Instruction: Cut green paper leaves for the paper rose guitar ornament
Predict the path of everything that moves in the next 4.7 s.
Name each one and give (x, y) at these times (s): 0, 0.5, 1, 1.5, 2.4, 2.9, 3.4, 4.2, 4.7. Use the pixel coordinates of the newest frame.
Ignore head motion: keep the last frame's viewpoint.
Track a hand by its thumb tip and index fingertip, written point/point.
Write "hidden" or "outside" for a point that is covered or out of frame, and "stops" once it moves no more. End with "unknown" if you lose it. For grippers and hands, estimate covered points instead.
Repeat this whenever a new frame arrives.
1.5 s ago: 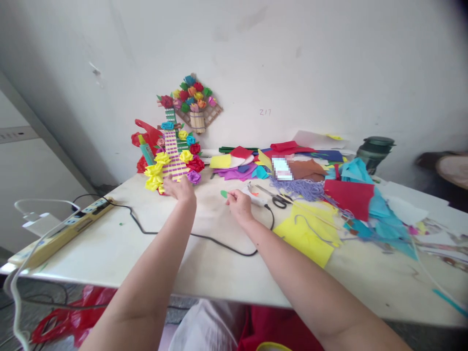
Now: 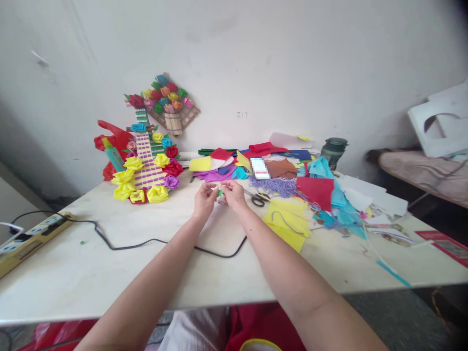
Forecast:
small green paper leaf: (220, 193) (224, 186) (217, 184) (215, 186) (212, 195) stops
large yellow paper sheet: (287, 222) (287, 222) (279, 228) (299, 216) (306, 202) (298, 194) stops
large red paper sheet: (316, 191) (316, 191) (316, 191) (316, 191) (306, 188) (299, 179) stops
black-handled scissors: (254, 198) (254, 198) (254, 198) (254, 198) (254, 198) (251, 190) (254, 190) (267, 200) (267, 200)
left hand: (219, 189)/(215, 187) (221, 184)/(221, 180) (215, 187)/(215, 181) (213, 189)/(213, 183) (206, 193)/(208, 188) (208, 195)/(208, 189) (208, 196)/(209, 195) (207, 189)/(205, 188) (206, 188)/(204, 185)
right hand: (221, 186)/(220, 184) (235, 178)/(232, 177) (269, 195)/(267, 188) (279, 191)/(278, 191) (250, 197)/(251, 192) (255, 192)/(253, 191) (259, 191)/(256, 192) (259, 180)/(262, 177) (257, 175)/(266, 168)

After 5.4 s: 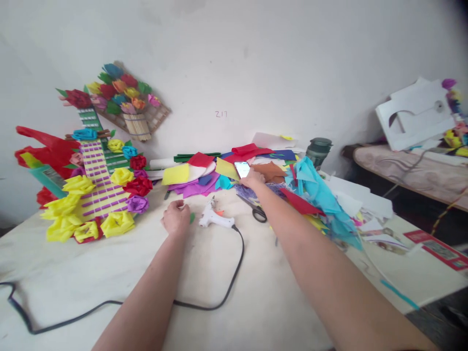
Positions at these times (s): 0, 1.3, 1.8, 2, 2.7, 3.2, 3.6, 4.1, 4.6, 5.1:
smartphone: (244, 170) (280, 174) stops
bundle of purple yarn: (247, 192) (247, 192) (247, 192) (247, 192) (247, 192) (263, 181) (262, 182) stops
right hand: (241, 183)/(251, 172) (278, 173)/(281, 173) (271, 176)/(282, 172) (272, 175)/(282, 171) (248, 179)/(247, 173) (262, 167)/(258, 167) (257, 172)/(256, 168) (230, 184)/(219, 172) (215, 181)/(199, 175) (207, 175)/(199, 175)

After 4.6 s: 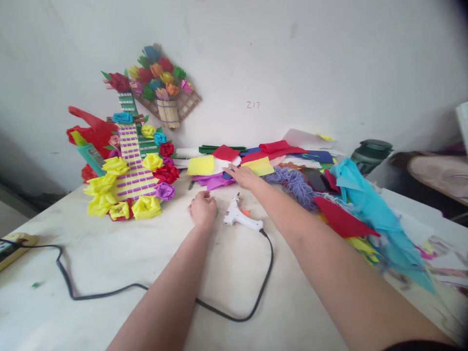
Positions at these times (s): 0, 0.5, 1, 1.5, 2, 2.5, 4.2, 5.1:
yellow paper rectangle: (201, 166) (200, 164) (199, 154) (200, 156) (201, 165) (203, 168) (205, 163) (214, 151)
purple crepe paper: (213, 180) (212, 176) (211, 164) (211, 165) (212, 178) (216, 180) (216, 180) (213, 163)
left hand: (211, 199)/(210, 194) (211, 199)/(210, 193) (211, 199)/(210, 193) (210, 199)/(209, 193) (212, 197)/(206, 189) (209, 186)/(206, 183) (203, 183)/(199, 179) (202, 185)/(204, 182)
right hand: (240, 176)/(224, 168) (232, 169)/(224, 167) (232, 154)/(226, 154) (233, 156)/(227, 155) (234, 167)/(230, 169) unknown

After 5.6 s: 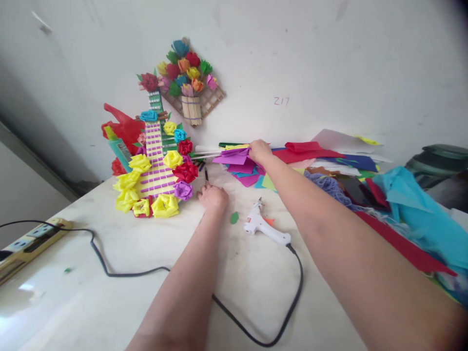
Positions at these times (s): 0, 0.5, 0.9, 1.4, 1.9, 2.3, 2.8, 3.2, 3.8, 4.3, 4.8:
folded yellow paper piece: (292, 177) (292, 177) (292, 177) (292, 177) (292, 177) (292, 177) (292, 177) (292, 177) (299, 175) (293, 174) (300, 165)
yellow paper rectangle: (237, 147) (233, 159) (231, 163) (231, 163) (231, 163) (234, 162) (237, 164) (244, 163) stops
purple crepe paper: (233, 157) (232, 174) (234, 179) stops
left hand: (221, 189)/(218, 187) (222, 190)/(215, 185) (223, 189)/(218, 183) (224, 188)/(217, 180) (224, 189)/(216, 182) (223, 189)/(216, 181) (223, 188)/(217, 181) (225, 189)/(218, 181) (234, 189)/(230, 177) (243, 186)/(244, 175) (262, 188)/(267, 186)
right hand: (251, 151)/(250, 149) (248, 170)/(245, 166) (245, 180)/(244, 174) (237, 175)/(236, 169) (243, 171)/(237, 168) (243, 172)/(242, 174) (246, 174)/(245, 174) (249, 176)/(244, 169) (283, 188)/(280, 186) (289, 193)/(284, 179) (287, 173)/(284, 162)

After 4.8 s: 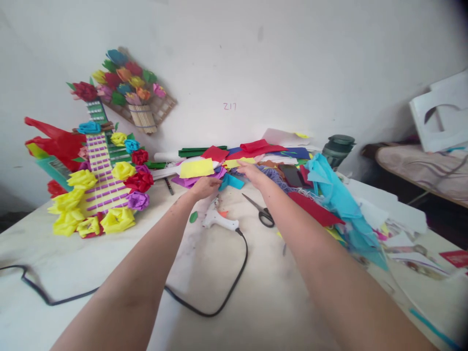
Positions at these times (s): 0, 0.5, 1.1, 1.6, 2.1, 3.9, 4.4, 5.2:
bundle of purple yarn: (273, 178) (273, 178) (265, 172) (267, 179) stops
turquoise paper strip: (233, 181) (226, 179) (224, 168) (220, 173) (218, 177) (219, 168) hidden hidden
folded yellow paper piece: (241, 163) (237, 159) (236, 158) (235, 163) (235, 164) (235, 155) (235, 155) (259, 161)
left hand: (218, 187)/(224, 185) (208, 179)/(210, 171) (209, 180)/(209, 171) (223, 173)/(222, 174) (213, 176)/(212, 174) (173, 195)/(173, 193) (210, 183)/(210, 182) (237, 185)/(236, 180)
right hand: (237, 170)/(236, 161) (235, 165)/(232, 157) (250, 162)/(246, 161) (242, 171)/(238, 167) (236, 173)/(239, 173) (223, 169)/(223, 173) unknown

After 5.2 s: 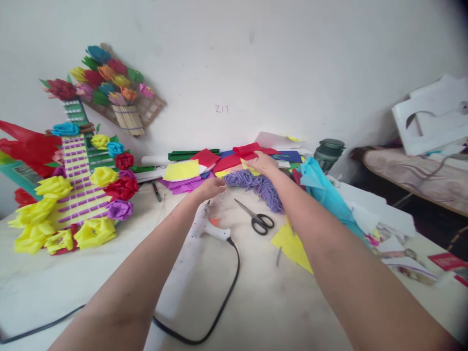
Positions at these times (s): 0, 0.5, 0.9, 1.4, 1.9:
bundle of purple yarn: (258, 186) (258, 186) (258, 186) (258, 186) (248, 170)
folded yellow paper piece: (251, 167) (250, 169) (243, 165) (267, 205) (262, 215)
left hand: (229, 190)/(228, 185) (228, 188)/(226, 185) (226, 180)/(223, 180) (227, 183)/(225, 183) (218, 182)/(219, 181)
right hand: (246, 160)/(255, 154) (255, 169)/(255, 163) (249, 159)/(246, 156) (260, 188)/(255, 190) (240, 181)/(232, 175)

